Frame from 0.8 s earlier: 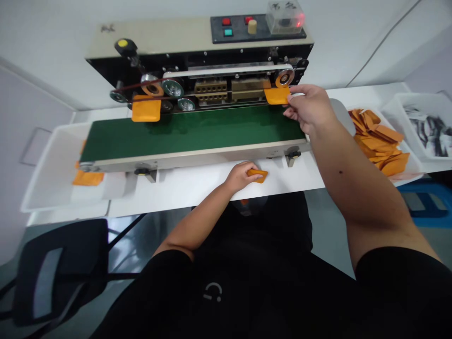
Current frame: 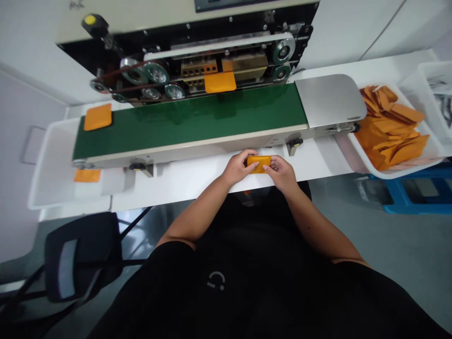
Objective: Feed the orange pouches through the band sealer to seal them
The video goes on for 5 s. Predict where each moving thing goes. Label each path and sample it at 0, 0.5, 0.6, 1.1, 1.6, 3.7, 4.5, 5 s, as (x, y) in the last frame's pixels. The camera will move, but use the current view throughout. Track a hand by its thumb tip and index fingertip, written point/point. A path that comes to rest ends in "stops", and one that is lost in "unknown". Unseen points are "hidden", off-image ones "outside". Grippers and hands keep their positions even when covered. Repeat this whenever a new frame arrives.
orange pouch: (258, 163) (258, 165) (258, 166) (313, 55) (271, 65) (89, 119) stops
right hand: (264, 166)/(265, 162) (266, 168)/(264, 164) (268, 167)/(268, 168) (327, 82)/(333, 81) (295, 74)/(295, 75) unknown

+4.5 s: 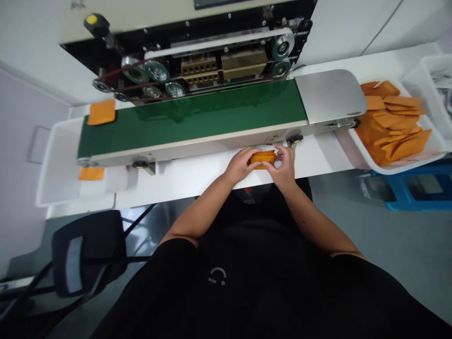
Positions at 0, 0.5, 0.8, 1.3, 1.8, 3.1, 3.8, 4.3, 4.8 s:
orange pouch: hidden hidden hidden (320, 69) (284, 64) (96, 100) stops
orange pouch: hidden hidden hidden hidden hidden hidden (303, 69) (264, 72) (264, 72)
left hand: (261, 163)/(262, 152) (263, 167)/(263, 155) (259, 163)/(261, 153) (260, 163)/(262, 154) (260, 163)/(262, 155) (262, 165)/(258, 158) stops
right hand: (265, 163)/(273, 147) (269, 163)/(273, 154) (276, 162)/(279, 161) (326, 90)/(329, 87) (306, 77)/(301, 74) (280, 160)/(283, 160) (316, 80)/(316, 76) (286, 72)/(285, 85) (267, 163)/(265, 156)

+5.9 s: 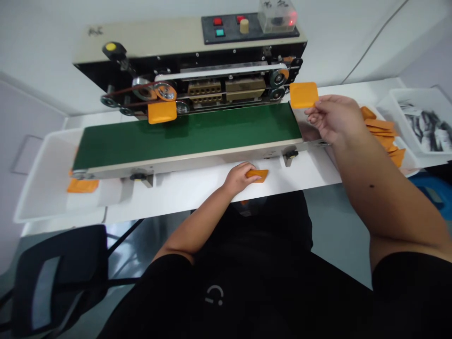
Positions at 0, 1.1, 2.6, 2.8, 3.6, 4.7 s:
orange pouch: (304, 95) (122, 116) (122, 116) (122, 116) hidden hidden
orange pouch: hidden hidden (309, 105) (297, 104) (249, 100) (249, 100)
orange pouch: hidden hidden (263, 174) (262, 174) (259, 172) (304, 94)
right hand: (316, 106)/(315, 103) (264, 177)/(259, 176) (317, 113)/(322, 108) unknown

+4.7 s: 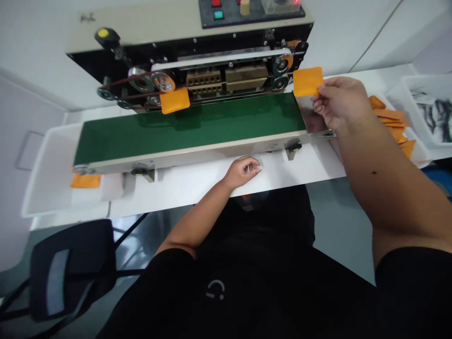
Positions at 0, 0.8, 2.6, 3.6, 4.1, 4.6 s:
orange pouch: (308, 82) (253, 90) (253, 90) (253, 90) hidden hidden
stack of orange pouches: hidden hidden hidden (407, 87) (276, 165) (262, 165)
left hand: (261, 170)/(258, 168) (261, 171)/(258, 168) (259, 166)/(256, 169) (259, 167)/(256, 170) (266, 182)/(257, 153) (260, 171)/(256, 156)
right hand: (317, 91)/(318, 87) (353, 90)/(349, 85) (425, 74)/(391, 100) (391, 100)/(406, 92) (276, 172)/(276, 162) (262, 171)/(264, 164)

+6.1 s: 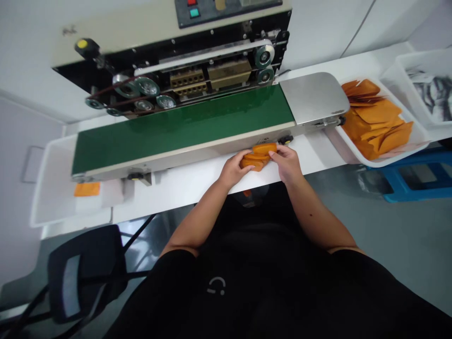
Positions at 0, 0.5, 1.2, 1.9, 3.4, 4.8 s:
orange pouch: (264, 149) (292, 96) (288, 76) (251, 80) stops
right hand: (269, 152)/(269, 149) (300, 99)/(302, 99) (296, 83)/(299, 82) (271, 80)/(273, 84) (266, 163)/(265, 160) (303, 78)/(304, 70)

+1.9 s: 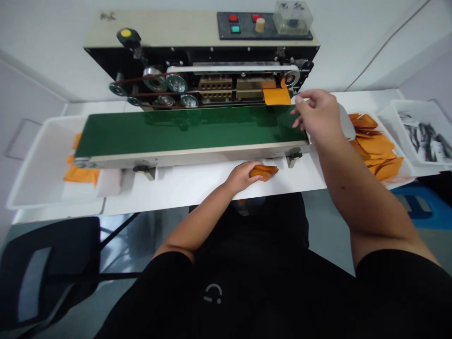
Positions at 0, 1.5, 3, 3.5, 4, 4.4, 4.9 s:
orange pouch: hidden hidden (322, 97) (299, 94) (264, 103) stops
right hand: (296, 100)/(296, 104) (273, 174)/(272, 171) (321, 103)/(322, 97) (303, 99)/(303, 93) unknown

